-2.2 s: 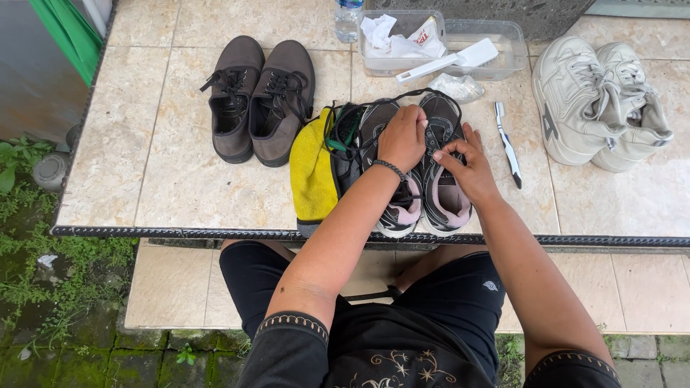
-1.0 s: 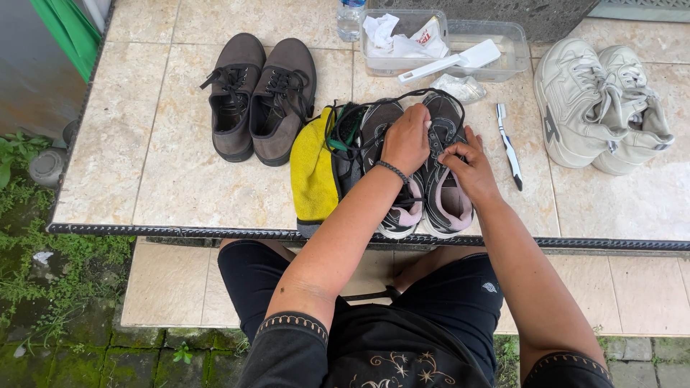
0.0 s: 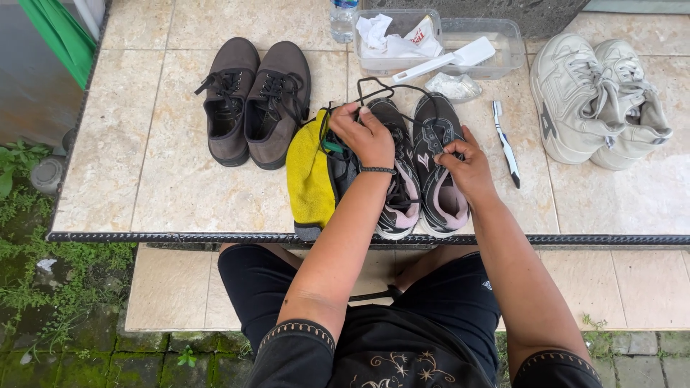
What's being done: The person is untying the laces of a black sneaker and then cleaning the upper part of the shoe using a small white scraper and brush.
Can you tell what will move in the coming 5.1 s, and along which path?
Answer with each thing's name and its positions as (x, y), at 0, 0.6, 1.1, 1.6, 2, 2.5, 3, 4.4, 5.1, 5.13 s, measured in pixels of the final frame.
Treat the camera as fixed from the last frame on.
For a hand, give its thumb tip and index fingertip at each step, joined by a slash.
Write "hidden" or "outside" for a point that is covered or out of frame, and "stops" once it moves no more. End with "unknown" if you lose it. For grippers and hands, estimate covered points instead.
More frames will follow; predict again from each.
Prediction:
black shoelace: (386, 89) (407, 92) (410, 73) (504, 107) (480, 143) (433, 132) (439, 133) (466, 152) (448, 133) (448, 133)
left hand: (358, 110)/(352, 107) (425, 127)/(425, 128) (423, 127)/(424, 129) (417, 131)/(418, 133) (418, 131)/(418, 133) (420, 130)/(420, 129) (414, 116)/(412, 118) (421, 131)/(417, 130) (403, 111)/(403, 113) (399, 110)/(400, 111)
right hand: (438, 156)/(440, 153) (446, 118)/(455, 112) (443, 90)/(445, 83) (597, 52)/(623, 49) (509, 123)/(510, 106) (437, 144)/(446, 133) (437, 149)/(460, 121) (488, 136)/(500, 136) (441, 154)/(462, 137) (441, 154)/(463, 137)

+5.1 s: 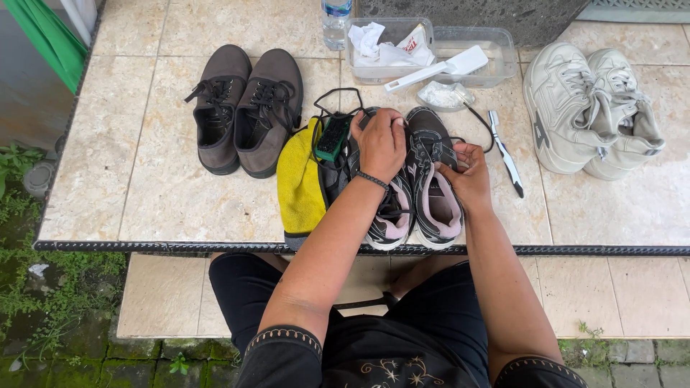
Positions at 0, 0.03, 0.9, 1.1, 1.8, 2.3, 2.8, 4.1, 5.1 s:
black shoelace: (442, 142) (442, 142) (416, 139) (416, 139) (369, 111) (376, 103) (377, 106) (383, 104) (383, 103)
left hand: (397, 119)/(397, 122) (393, 118)/(394, 119) (410, 142)/(408, 140) (405, 134)/(403, 135) (360, 114)/(356, 107) (407, 140)/(405, 138) (391, 119)/(391, 111) (420, 126)/(409, 129) (421, 144)/(415, 129)
right hand: (436, 162)/(458, 146) (436, 163)/(458, 146) (435, 163)/(457, 147) (435, 164)/(457, 148) (435, 163)/(456, 147) (434, 164)/(456, 146) (434, 163)/(457, 146) (435, 147)/(433, 140) (430, 146)/(432, 141)

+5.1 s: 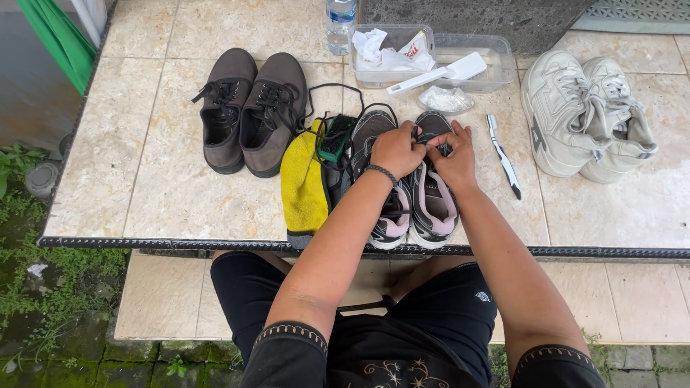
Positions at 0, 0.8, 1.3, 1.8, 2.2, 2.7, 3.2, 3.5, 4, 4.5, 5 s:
left hand: (419, 146)/(414, 131) (412, 127)/(408, 133) (414, 139)/(418, 132) (412, 135)/(415, 131) (416, 138)/(417, 129) (418, 144)/(422, 132) (415, 136)/(420, 134) (420, 145)/(421, 135) (420, 148)/(424, 134) (434, 144)/(422, 135) (414, 145)/(420, 130)

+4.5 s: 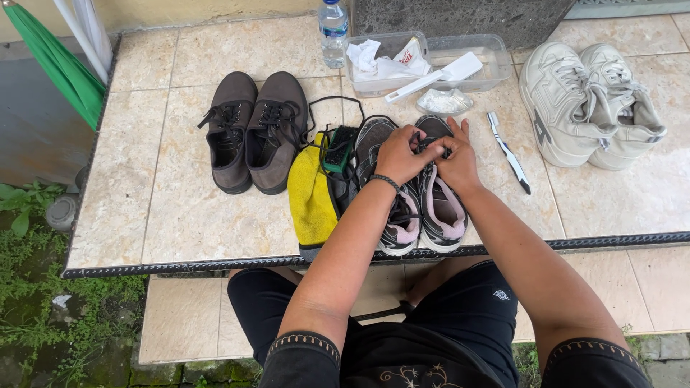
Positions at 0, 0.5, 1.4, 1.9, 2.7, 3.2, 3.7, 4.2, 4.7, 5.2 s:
black shoelace: (377, 116) (380, 115) (381, 115) (379, 115) (383, 117) (367, 110) (400, 103) (393, 79) (446, 129) (472, 133)
left hand: (436, 148)/(424, 139) (416, 150)/(421, 135) (419, 149)/(423, 135) (414, 144)/(419, 136) (412, 137)/(416, 132) (374, 102)/(379, 91) (422, 104)/(426, 93) (326, 74)/(322, 58) (389, 125)/(399, 98) (445, 143)/(453, 142)
right hand: (434, 153)/(427, 147) (428, 153)/(429, 149) (427, 150)/(427, 146) (427, 152)/(427, 146) (431, 149)/(434, 141) (434, 149)/(434, 143) (417, 152)/(433, 112) (436, 131)/(433, 129) (458, 126)/(462, 115) (496, 112)/(503, 100)

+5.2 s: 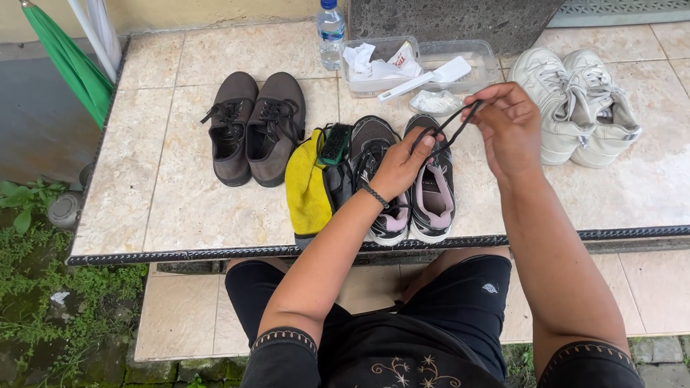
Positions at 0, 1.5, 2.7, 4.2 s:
black shoelace: (455, 127) (445, 126) (529, 79) (481, 146)
left hand: (430, 137)/(438, 137) (417, 123)/(430, 123) (410, 154)/(418, 149) (407, 152)/(413, 146)
right hand: (476, 107)/(482, 96) (463, 130)/(462, 133) (575, 58)/(569, 52) (472, 147)/(470, 139)

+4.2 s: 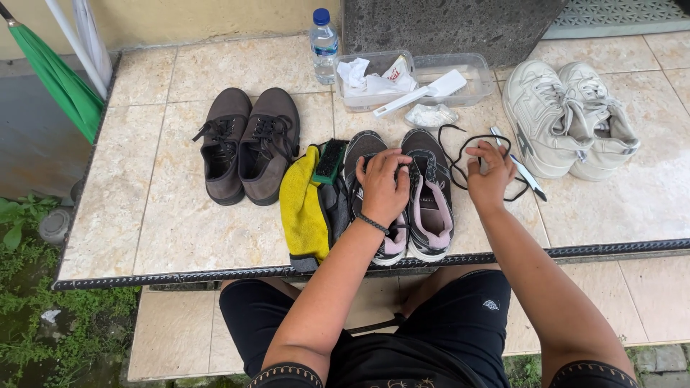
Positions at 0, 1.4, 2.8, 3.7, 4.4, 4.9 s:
black sneaker with pink lining: (428, 195) (428, 195) (443, 192) stops
black shoelace: (370, 194) (370, 194) (370, 194) (370, 194) (372, 165) (395, 142)
left hand: (404, 169)/(409, 164) (426, 253)/(411, 211) (369, 201)/(372, 194) (373, 184)/(362, 161) (352, 168)/(356, 166) (361, 172)/(364, 164)
right hand: (469, 162)/(467, 154) (476, 183)/(477, 170) (466, 201)/(449, 178) (424, 161)/(416, 142) (402, 139)/(403, 137) (483, 74)/(490, 79)

